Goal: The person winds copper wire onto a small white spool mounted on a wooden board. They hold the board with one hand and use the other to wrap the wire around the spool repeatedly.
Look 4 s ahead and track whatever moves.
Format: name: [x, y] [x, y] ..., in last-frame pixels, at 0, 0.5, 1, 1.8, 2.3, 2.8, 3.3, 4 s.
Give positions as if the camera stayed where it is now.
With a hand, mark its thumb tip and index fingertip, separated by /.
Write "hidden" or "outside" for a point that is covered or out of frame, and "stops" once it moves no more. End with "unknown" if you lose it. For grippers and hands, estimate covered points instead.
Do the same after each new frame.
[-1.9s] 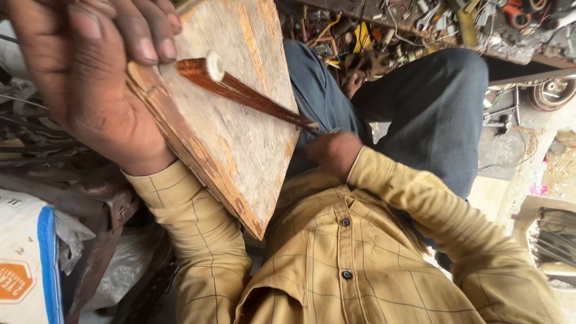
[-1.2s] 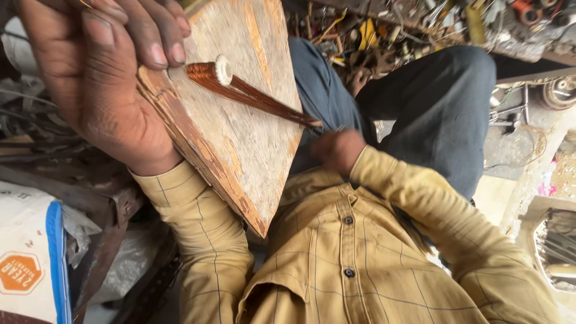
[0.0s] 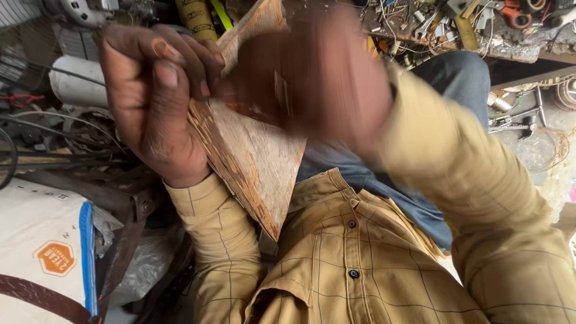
wooden board with white spool peg: [256, 144] [233, 119] [249, 115] [258, 121] [244, 120] [250, 127] [253, 125] [248, 124]
copper wire coil: [256, 112] [257, 113] [267, 116] [273, 116] [256, 112] [265, 123] [269, 118] [264, 118]
left hand: [167, 67]/[169, 65] [132, 58]/[140, 58] [155, 66]/[161, 68] [162, 67]/[167, 65] [145, 71]/[149, 67] [153, 71]/[155, 67] [158, 71]/[159, 60] [149, 65]/[151, 61]
right hand: [269, 117]/[258, 114] [326, 166]/[324, 161] [287, 52]/[293, 54] [258, 40]/[268, 41] [319, 181]/[318, 180] [303, 87]/[314, 85] [292, 187]/[289, 183] [325, 169]/[321, 165]

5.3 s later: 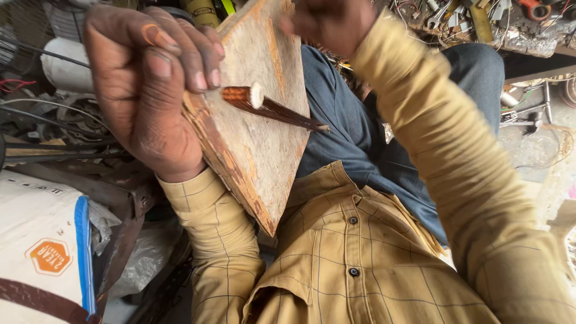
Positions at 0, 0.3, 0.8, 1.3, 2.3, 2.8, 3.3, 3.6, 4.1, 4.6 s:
wooden board with white spool peg: [254, 112] [234, 110] [247, 109] [242, 109] [259, 116] [248, 110] [235, 112] [254, 114] [240, 114] [259, 117]
copper wire coil: [275, 111] [258, 103] [270, 110] [262, 104] [277, 111] [268, 103] [262, 107] [274, 108] [268, 109] [279, 115]
left hand: [161, 45]/[167, 37] [127, 39]/[137, 32] [150, 53]/[151, 49] [135, 46]/[137, 39] [168, 50]/[169, 47] [143, 57]/[144, 42] [133, 56]/[139, 50] [164, 57]/[166, 49] [136, 59]/[143, 48] [170, 62]/[170, 56]
right hand: [285, 26]/[299, 22] [328, 156]/[326, 154] [293, 55]/[305, 54] [310, 186]/[308, 189] [282, 41]/[291, 38] [320, 197]/[311, 194] [332, 133]/[330, 129] [305, 211]/[303, 181] [333, 138]/[334, 141] [296, 35]/[307, 32]

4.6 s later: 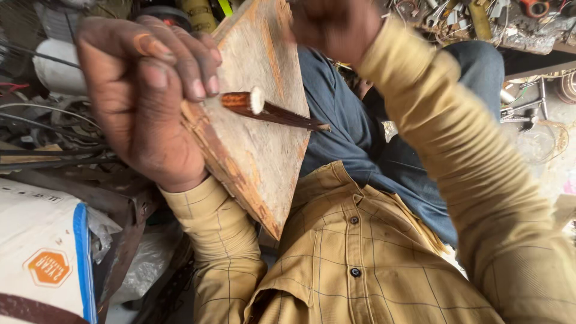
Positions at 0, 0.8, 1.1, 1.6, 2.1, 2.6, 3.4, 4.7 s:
wooden board with white spool peg: [254, 115] [261, 116] [243, 111] [264, 116] [262, 114] [247, 113] [260, 114] [267, 118]
copper wire coil: [275, 113] [279, 116] [261, 110] [278, 115] [278, 109] [259, 111] [268, 114] [278, 116]
left hand: [160, 59]/[160, 54] [164, 57]/[165, 56] [133, 49]/[135, 46] [168, 63]/[168, 62] [154, 46]/[158, 44] [137, 59]/[141, 56] [145, 63]/[152, 49] [163, 58]/[169, 57]
right hand: [291, 33]/[303, 29] [300, 44]/[309, 40] [333, 147]/[331, 145] [304, 57]/[314, 50] [305, 187]/[301, 178] [324, 128]/[327, 125] [320, 110]/[319, 116] [307, 69]/[320, 67]

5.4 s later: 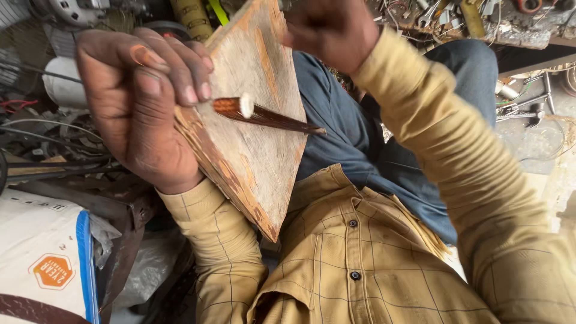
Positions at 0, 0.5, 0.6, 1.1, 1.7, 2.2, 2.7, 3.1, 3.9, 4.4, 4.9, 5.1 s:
wooden board with white spool peg: [249, 119] [244, 118] [241, 121] [231, 118] [248, 120] [240, 118] [235, 114] [260, 124] [227, 110] [234, 121] [264, 125] [250, 120]
copper wire coil: [269, 118] [262, 112] [254, 106] [252, 112] [268, 115] [257, 106] [254, 108] [276, 116] [222, 97] [254, 111] [281, 115] [266, 113]
left hand: [147, 70]/[151, 66] [140, 57]/[140, 52] [152, 57]/[151, 52] [115, 57]/[131, 58] [147, 68]/[153, 66] [147, 58]/[151, 56] [121, 55]/[127, 50] [161, 66]/[162, 61] [146, 60]/[152, 61] [115, 60]/[126, 50] [172, 63]/[172, 63] [147, 60]/[153, 59]
right hand: [280, 37]/[292, 40] [293, 181]/[285, 183] [297, 174]/[288, 178] [328, 146]/[326, 140] [303, 77]/[306, 66] [288, 172]/[284, 173] [329, 138]/[329, 137] [271, 36]/[262, 20] [274, 156]/[272, 156] [328, 138]/[333, 136] [262, 41]/[257, 34] [322, 105]/[321, 104]

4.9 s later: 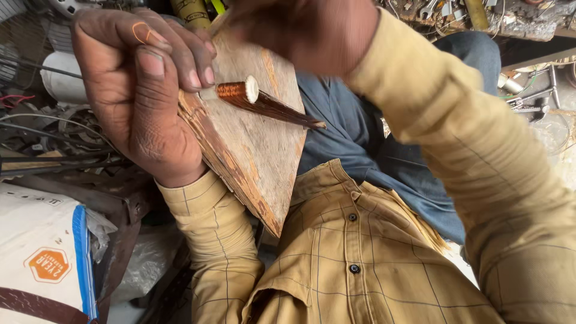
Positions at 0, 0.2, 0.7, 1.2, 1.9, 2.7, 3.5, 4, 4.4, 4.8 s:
wooden board with white spool peg: [250, 115] [238, 111] [239, 112] [238, 113] [246, 112] [248, 112] [246, 118] [240, 126] [238, 120] [252, 120]
copper wire coil: [270, 106] [259, 107] [258, 100] [258, 111] [265, 111] [267, 111] [267, 114] [245, 101] [265, 109] [264, 106]
left hand: [155, 51]/[157, 52] [132, 49]/[139, 48] [128, 37]/[138, 33] [128, 53]/[137, 56] [141, 59]/[147, 60] [148, 60]/[148, 59] [148, 66]/[153, 65] [157, 58]/[165, 56] [142, 61]/[147, 56] [166, 59]/[169, 60]
right hand: [251, 33]/[246, 26] [318, 101]/[318, 99] [302, 193]/[305, 187] [322, 105]/[323, 103] [272, 50]/[284, 52] [284, 55]/[299, 48] [303, 76]/[315, 71] [288, 152]/[282, 151] [325, 116]/[331, 113] [292, 160]/[287, 159]

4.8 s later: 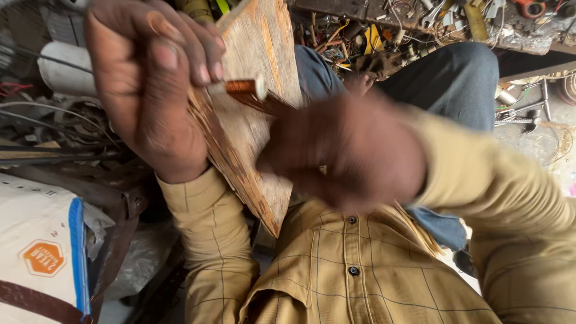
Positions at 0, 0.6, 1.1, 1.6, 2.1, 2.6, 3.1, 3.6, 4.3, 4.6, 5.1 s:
wooden board with white spool peg: [252, 112] [239, 109] [263, 121] [264, 137] [230, 111] [246, 116] [239, 115] [267, 123] [253, 116] [252, 119] [254, 125]
copper wire coil: [264, 100] [254, 104] [279, 105] [283, 116] [243, 106] [264, 110] [259, 112] [285, 114] [262, 99] [271, 112] [272, 110]
left hand: [168, 45]/[170, 47] [129, 41]/[137, 44] [180, 37]/[181, 38] [184, 64]/[184, 61] [102, 53]/[110, 48] [145, 63]/[147, 54] [133, 61]/[142, 57] [181, 62]/[180, 59] [167, 45]/[171, 42] [161, 56]/[165, 57] [174, 54]/[180, 54]
right hand: [290, 157]/[285, 156] [319, 161]/[316, 157] [259, 92]/[252, 90] [242, 79]/[248, 70] [326, 92]/[324, 96] [318, 195]/[309, 194] [323, 121]/[327, 117] [278, 59]/[282, 59] [292, 154]/[288, 156] [304, 78]/[312, 77] [304, 174]/[301, 172]

